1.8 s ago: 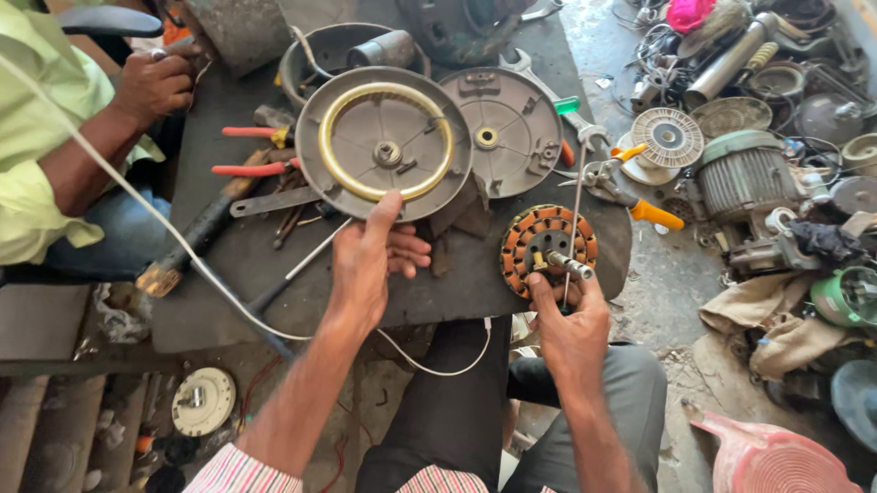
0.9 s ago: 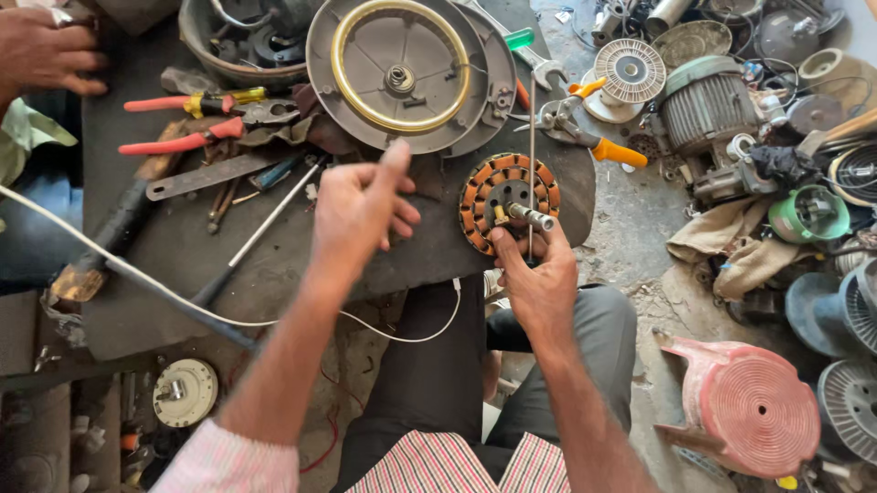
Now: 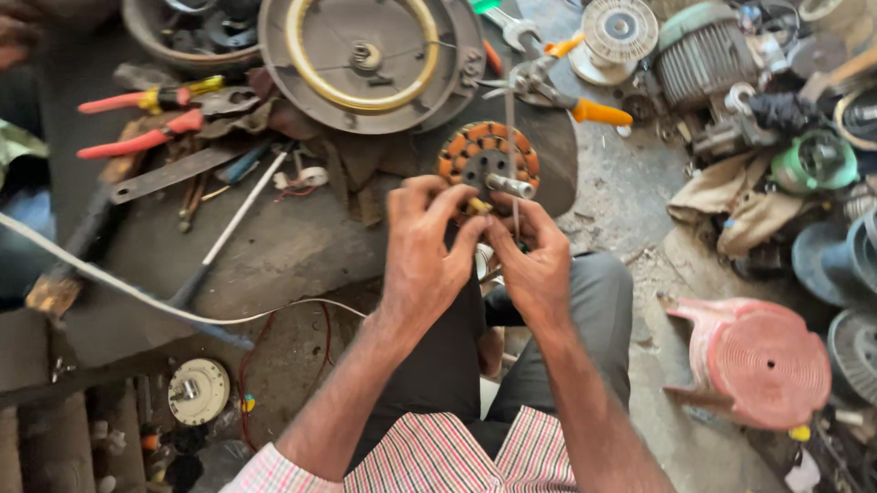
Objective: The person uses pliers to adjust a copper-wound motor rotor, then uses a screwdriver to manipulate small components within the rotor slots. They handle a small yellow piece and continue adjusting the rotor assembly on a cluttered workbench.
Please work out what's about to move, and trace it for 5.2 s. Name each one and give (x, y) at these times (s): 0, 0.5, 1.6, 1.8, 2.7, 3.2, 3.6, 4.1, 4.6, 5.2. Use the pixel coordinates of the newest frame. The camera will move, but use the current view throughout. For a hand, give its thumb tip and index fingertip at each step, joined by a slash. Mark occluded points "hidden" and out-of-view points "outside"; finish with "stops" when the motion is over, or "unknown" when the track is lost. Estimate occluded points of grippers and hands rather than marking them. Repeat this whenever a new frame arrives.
long green-handled screwdriver: (513, 185) (507, 173) (498, 165) (501, 156) (531, 265) (546, 256) (560, 265) (552, 271) (540, 262) (548, 247)
small yellow piece: (478, 205) (480, 200) (478, 211) (480, 211) (485, 209) (483, 203) (480, 199) (462, 181) (469, 174) (470, 176)
left hand: (477, 222)/(466, 193) (478, 217)/(482, 189) (488, 218)/(486, 201) (487, 218)/(485, 202) (482, 227)/(490, 201) (489, 219)/(491, 197) (487, 210)/(487, 190) (455, 188)/(464, 168) (452, 186)/(461, 172) (465, 200)/(459, 163)
right hand: (489, 216)/(493, 200) (496, 217)/(495, 194) (501, 215)/(492, 213) (501, 211)/(493, 208) (535, 304)/(536, 273) (530, 297)/(533, 273) (543, 300)/(538, 285) (536, 301)/(532, 288) (523, 289)/(523, 276) (528, 284)/(529, 271)

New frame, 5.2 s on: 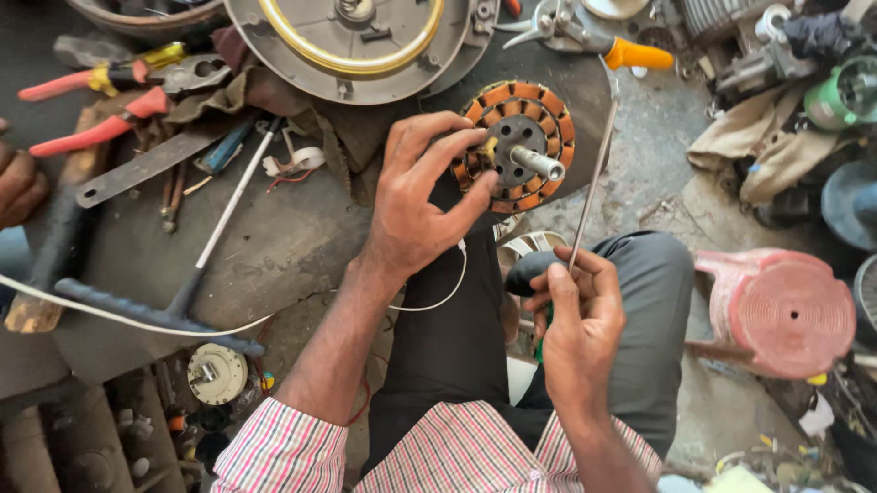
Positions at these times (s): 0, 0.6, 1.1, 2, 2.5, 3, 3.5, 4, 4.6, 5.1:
long green-handled screwdriver: (581, 226) (607, 234) (327, 253) (284, 310) stops
small yellow piece: (489, 147) (510, 149) (512, 180) (514, 183) (507, 185) (510, 187) (517, 192) (522, 188) (514, 188) (513, 192)
left hand: (486, 178)/(479, 135) (496, 183)/(487, 158) (498, 197)/(485, 181) (493, 200)/(490, 174) (339, 273)/(290, 257) (327, 268)/(319, 247) (494, 210)/(489, 186) (491, 205)/(487, 189) (491, 203)/(486, 179) (488, 199)/(484, 180)
right hand: (559, 270)/(559, 254) (592, 273)/(595, 250) (351, 341)/(324, 291) (504, 200)/(524, 174) (496, 200)/(512, 174) (502, 206)/(516, 177) (513, 205)/(519, 169) (519, 201)/(527, 174) (507, 207)/(523, 170) (506, 199)/(520, 173)

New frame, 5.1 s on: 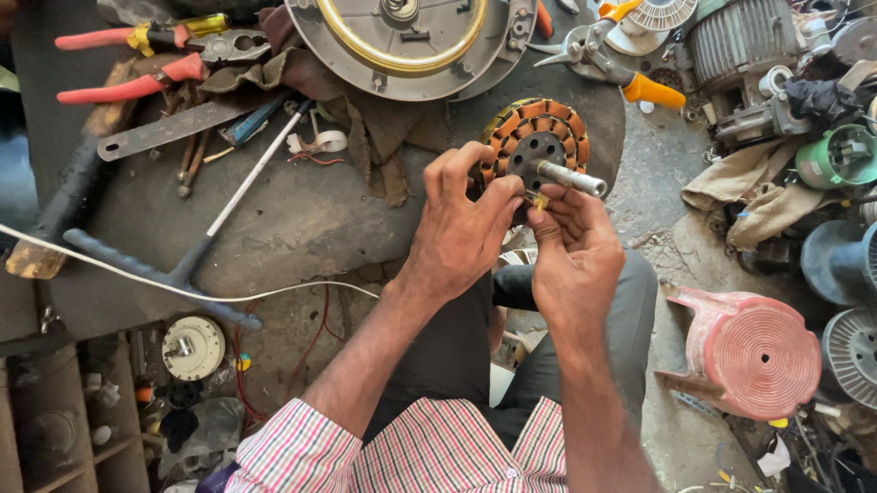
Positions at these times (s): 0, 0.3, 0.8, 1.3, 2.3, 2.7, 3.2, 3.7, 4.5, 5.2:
small yellow piece: (540, 200) (541, 199) (586, 205) (570, 229) (583, 274) (597, 271) hidden hidden hidden hidden
left hand: (516, 204)/(516, 185) (514, 202)/(514, 185) (509, 199)/(509, 183) (530, 227)/(528, 197) (564, 273)/(560, 260) (576, 291)/(579, 265) (524, 209)/(522, 173) (509, 219)/(509, 202) (511, 215)/(516, 192) (491, 227)/(477, 195)
right hand: (532, 206)/(548, 184) (536, 209)/(547, 192) (575, 215)/(585, 194) (562, 243)/(573, 213) (574, 292)/(583, 251) (591, 289)/(590, 258) (639, 273)/(617, 265) (520, 212)/(529, 182) (531, 252)/(531, 242) (538, 269)/(537, 252)

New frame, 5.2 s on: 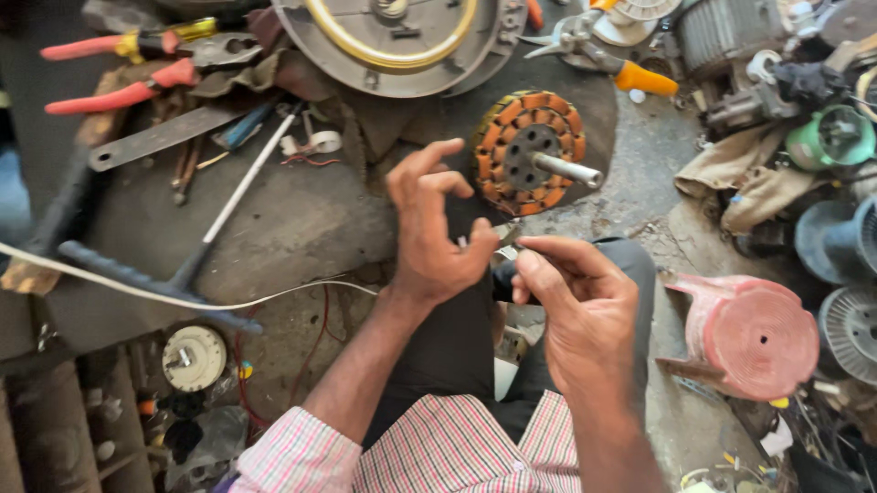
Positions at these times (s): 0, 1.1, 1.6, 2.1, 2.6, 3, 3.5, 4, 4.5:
short black wire sleeve: hidden (573, 288) (574, 294) (555, 280) (546, 277) (438, 255) (357, 316) hidden hidden
left hand: (479, 219)/(463, 187) (545, 291)/(545, 275) (552, 295)/(532, 250) (527, 280)/(509, 241) (518, 276)/(498, 232) (426, 265)/(405, 229) (347, 322)/(332, 302) (430, 228)/(441, 218) (506, 203)/(508, 180)
right hand: (527, 258)/(526, 241) (593, 301)/(622, 271) (587, 304)/(629, 275) (593, 301)/(613, 263) (568, 294)/(567, 286) (564, 289)/(568, 273) (333, 227)/(343, 223) (570, 241)/(578, 229) (560, 218)/(570, 211)

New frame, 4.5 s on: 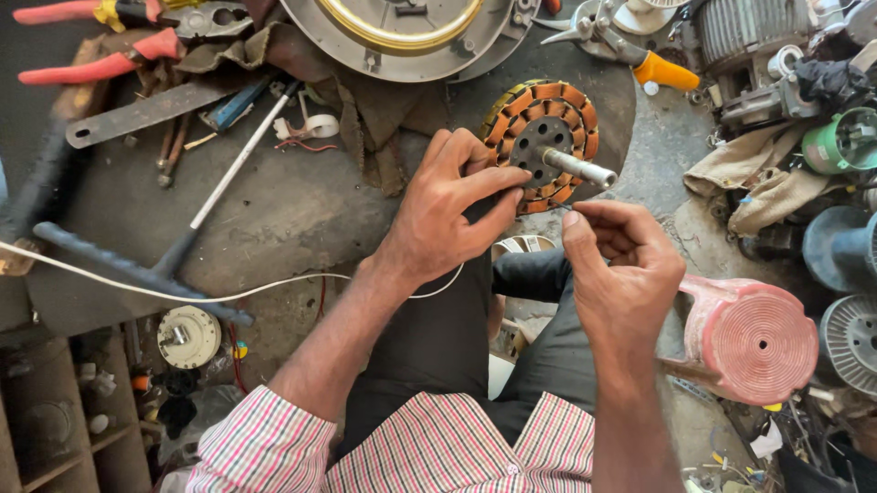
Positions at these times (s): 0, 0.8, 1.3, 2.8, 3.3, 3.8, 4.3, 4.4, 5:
left hand: (516, 199)/(520, 173) (515, 200)/(522, 175) (512, 201)/(519, 175) (505, 204)/(509, 146) (502, 205)/(504, 144) (309, 175)/(310, 144) (406, 184)/(403, 161) (457, 195)/(462, 166) (483, 193)/(486, 179)
right hand: (572, 217)/(583, 209) (562, 216)/(575, 206) (560, 213)/(571, 203) (513, 187)/(527, 180) (538, 226)/(554, 209) (503, 316)/(511, 292) (521, 258)/(532, 234) (509, 238)/(523, 210) (496, 203)/(512, 185)

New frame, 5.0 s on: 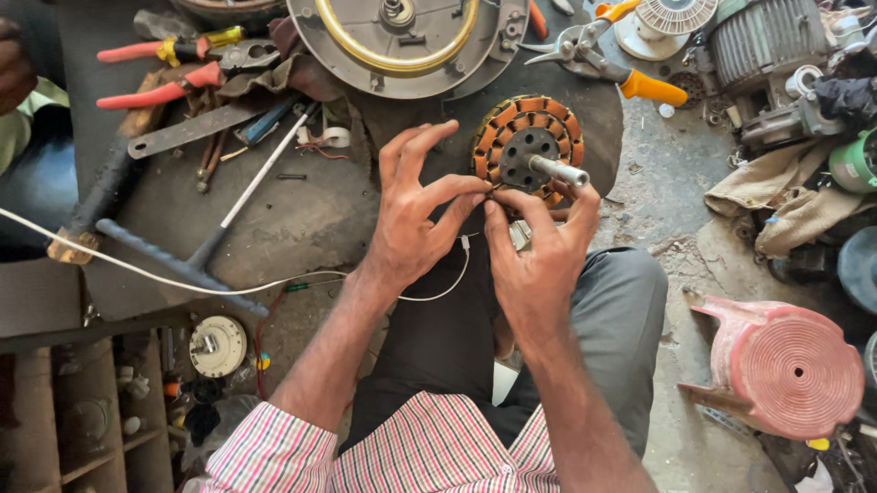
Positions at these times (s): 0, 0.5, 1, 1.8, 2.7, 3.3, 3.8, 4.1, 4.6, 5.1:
short black wire sleeve: (491, 194) (492, 203) (351, 230) (303, 187) stops
left hand: (477, 201)/(478, 187) (472, 203)/(476, 191) (478, 205)/(476, 193) (473, 211)/(478, 191) (482, 224)/(478, 208) (479, 226)/(476, 219) (477, 225)/(473, 218) (480, 229)/(474, 221) (482, 229)/(476, 216) (523, 343)/(507, 293)
right hand: (487, 209)/(501, 191) (496, 221)/(506, 208) (359, 249)/(362, 230) (518, 218)/(520, 211) (497, 227)/(503, 213) (500, 219)/(499, 219) (499, 215)/(495, 231) (499, 223)/(494, 229) (496, 225)/(495, 218) (533, 319)/(521, 285)

